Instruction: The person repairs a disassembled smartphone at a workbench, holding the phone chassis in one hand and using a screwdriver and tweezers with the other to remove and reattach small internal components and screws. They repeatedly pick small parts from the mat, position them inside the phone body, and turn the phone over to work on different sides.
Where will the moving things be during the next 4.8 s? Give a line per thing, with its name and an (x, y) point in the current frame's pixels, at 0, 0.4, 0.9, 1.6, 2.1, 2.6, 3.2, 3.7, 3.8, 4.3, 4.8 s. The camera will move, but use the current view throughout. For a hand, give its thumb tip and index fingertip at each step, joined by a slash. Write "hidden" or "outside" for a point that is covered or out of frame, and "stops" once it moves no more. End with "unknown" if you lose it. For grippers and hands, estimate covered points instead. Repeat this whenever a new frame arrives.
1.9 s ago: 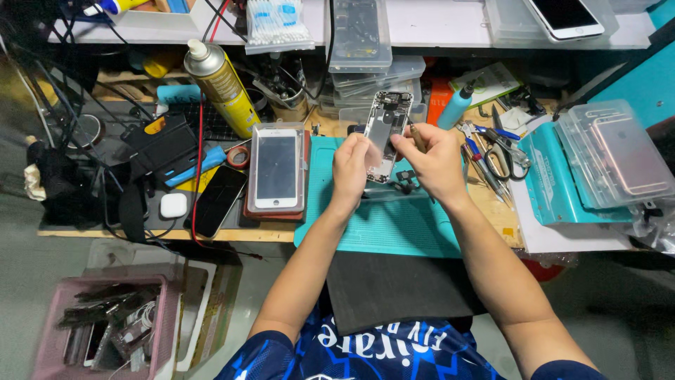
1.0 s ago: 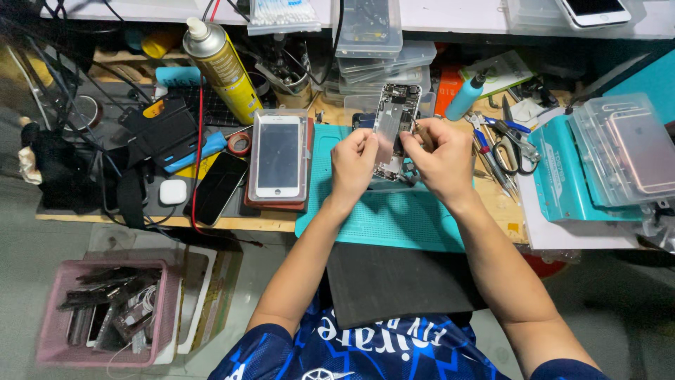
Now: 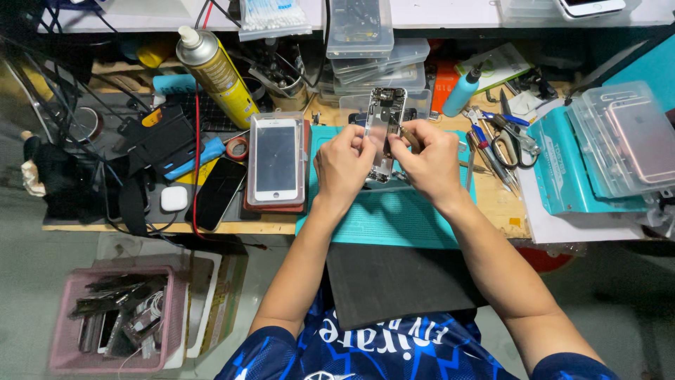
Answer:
open silver phone chassis: (383, 134) (384, 134) (382, 135) (399, 131) (413, 128) (411, 129) stops
small brass-colored screwdriver: (411, 138) (412, 138) (412, 140) (425, 128) (414, 137) (410, 134) (409, 135) (409, 134) (409, 133) (416, 140) (417, 139)
left hand: (368, 138)/(366, 134) (370, 139)/(367, 134) (368, 135)/(363, 137) (373, 129)/(377, 125) (384, 128)/(387, 123) (382, 130)/(385, 123) (383, 128)/(385, 122) (379, 128)/(381, 116) (378, 127)/(380, 115) (383, 131)/(387, 120) (384, 130)/(389, 121)
right hand: (393, 137)/(396, 134) (393, 137)/(397, 135) (394, 138)/(397, 136) (430, 139)/(430, 117) (420, 146)/(416, 131) (416, 144)/(411, 130) stops

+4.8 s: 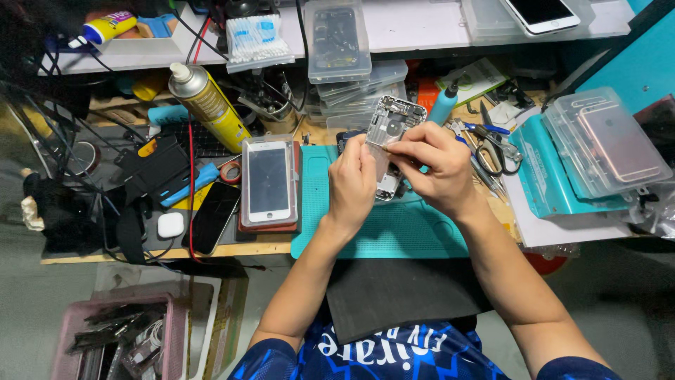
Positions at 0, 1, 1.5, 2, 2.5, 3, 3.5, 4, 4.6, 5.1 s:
open silver phone chassis: (390, 147) (410, 148) (407, 150) (403, 150) (409, 149) (411, 144) (419, 136) (408, 136) (404, 137) (393, 139)
small brass-colored screwdriver: (397, 153) (418, 155) (410, 156) (410, 157) (419, 157) (427, 153) (435, 147) (423, 145) (417, 146) (405, 147)
left hand: (366, 146)/(370, 137) (382, 147)/(391, 138) (379, 150)/(392, 138) (383, 154)/(389, 138) (385, 153)/(393, 137) (388, 143)/(398, 128) (397, 134)/(408, 123) (389, 135)/(397, 123) (384, 137)/(393, 128) (372, 139)/(380, 128)
right hand: (393, 156)/(393, 143) (411, 158)/(410, 144) (410, 161)/(407, 147) (409, 157)/(411, 148) (411, 156)/(418, 146) (414, 153)/(420, 137) (421, 146)/(431, 134) (412, 147)/(419, 134) (406, 148)/(413, 137) (395, 147)/(400, 137)

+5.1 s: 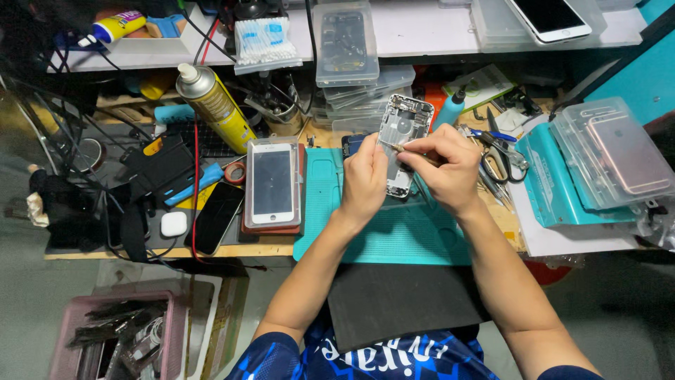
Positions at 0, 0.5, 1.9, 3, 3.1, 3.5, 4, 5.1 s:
open silver phone chassis: (401, 146) (397, 147) (375, 140) (364, 136) (345, 136) (325, 139) (321, 137) (365, 152)
small brass-colored screwdriver: (413, 154) (410, 156) (425, 149) (420, 145) (429, 139) (398, 171) (398, 175) (414, 172)
left hand: (380, 145)/(388, 134) (378, 147)/(383, 134) (359, 143)/(369, 130) (343, 143)/(351, 133) (325, 145)/(333, 131) (311, 154)/(298, 125) (314, 157)/(315, 137) (366, 177)/(365, 161)
right hand: (403, 154)/(409, 144) (399, 158)/(405, 145) (414, 151)/(421, 144) (414, 148)/(409, 148) (427, 141)/(419, 141) (394, 174)/(390, 165) (396, 179)/(394, 172) (415, 177)/(410, 167)

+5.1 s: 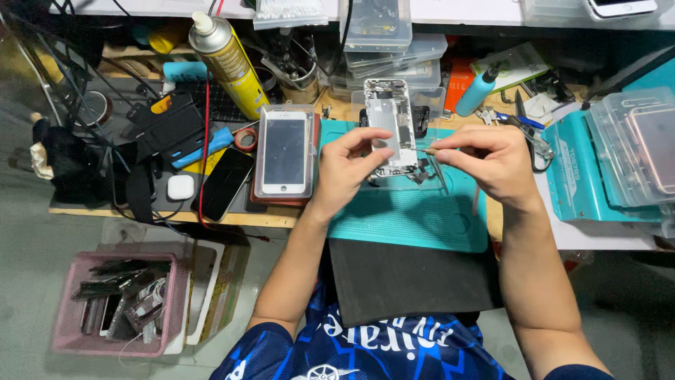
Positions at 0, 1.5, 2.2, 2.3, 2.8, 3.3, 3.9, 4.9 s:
open silver phone chassis: (390, 127) (406, 116) (405, 120) stops
left hand: (389, 153)/(389, 136) (404, 152)/(402, 147) (405, 155)/(403, 150) (405, 156)/(403, 151) (404, 157)/(401, 147) (404, 154)/(404, 150) (404, 154)/(403, 150) (404, 156)/(404, 144)

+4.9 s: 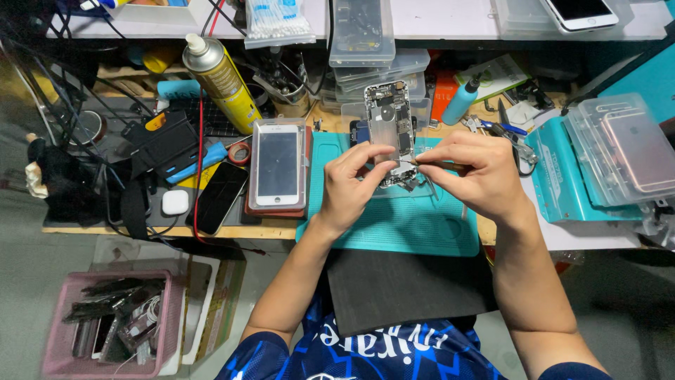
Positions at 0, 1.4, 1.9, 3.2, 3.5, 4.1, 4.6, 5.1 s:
open silver phone chassis: (389, 132) (397, 126) (423, 111) (437, 91) (430, 97) (422, 104) (425, 109) (426, 111)
small brass-colored screwdriver: (433, 164) (440, 160) (473, 141) (476, 133) (476, 143) (467, 150) stops
left hand: (391, 163)/(391, 153) (397, 155)/(396, 150) (422, 139)/(422, 135) (435, 116)/(435, 112) (427, 125)/(427, 122) (420, 137)/(422, 133) stops
right hand: (424, 170)/(422, 155) (431, 165)/(430, 151) (462, 148)/(463, 131) (461, 136)/(461, 117) (462, 146)/(463, 130) (455, 153)/(454, 139) stops

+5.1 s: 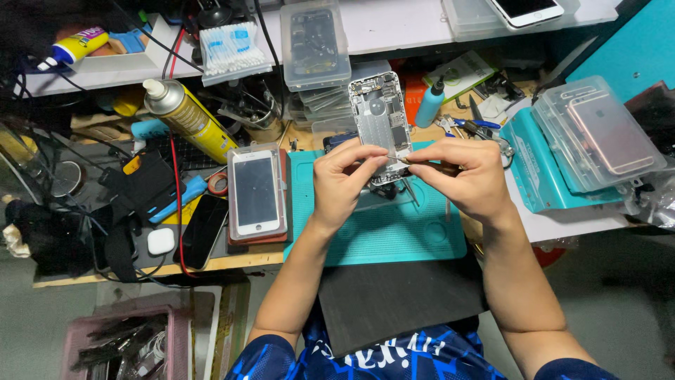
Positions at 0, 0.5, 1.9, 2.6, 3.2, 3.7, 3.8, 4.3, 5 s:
open silver phone chassis: (382, 128) (380, 129) (370, 141) (379, 140) (377, 146) (380, 147) (379, 147) (378, 149) (375, 153)
small brass-colored screwdriver: (426, 164) (426, 165) (402, 163) (396, 168) (386, 165) stops
left hand: (380, 158)/(384, 153) (380, 158)/(384, 154) (340, 119)/(388, 111) (346, 115)/(398, 108) (345, 125)/(392, 125) (348, 125)/(391, 126) (349, 125)/(391, 125) (348, 128)/(387, 127) (345, 132)/(385, 128)
right hand: (415, 168)/(414, 154) (414, 168)/(411, 156) (394, 167)/(391, 152) (393, 172)/(391, 156) (386, 170)/(380, 156) (385, 169)/(382, 156) (385, 170)/(380, 156) (379, 171)/(382, 153) (378, 176)/(379, 156)

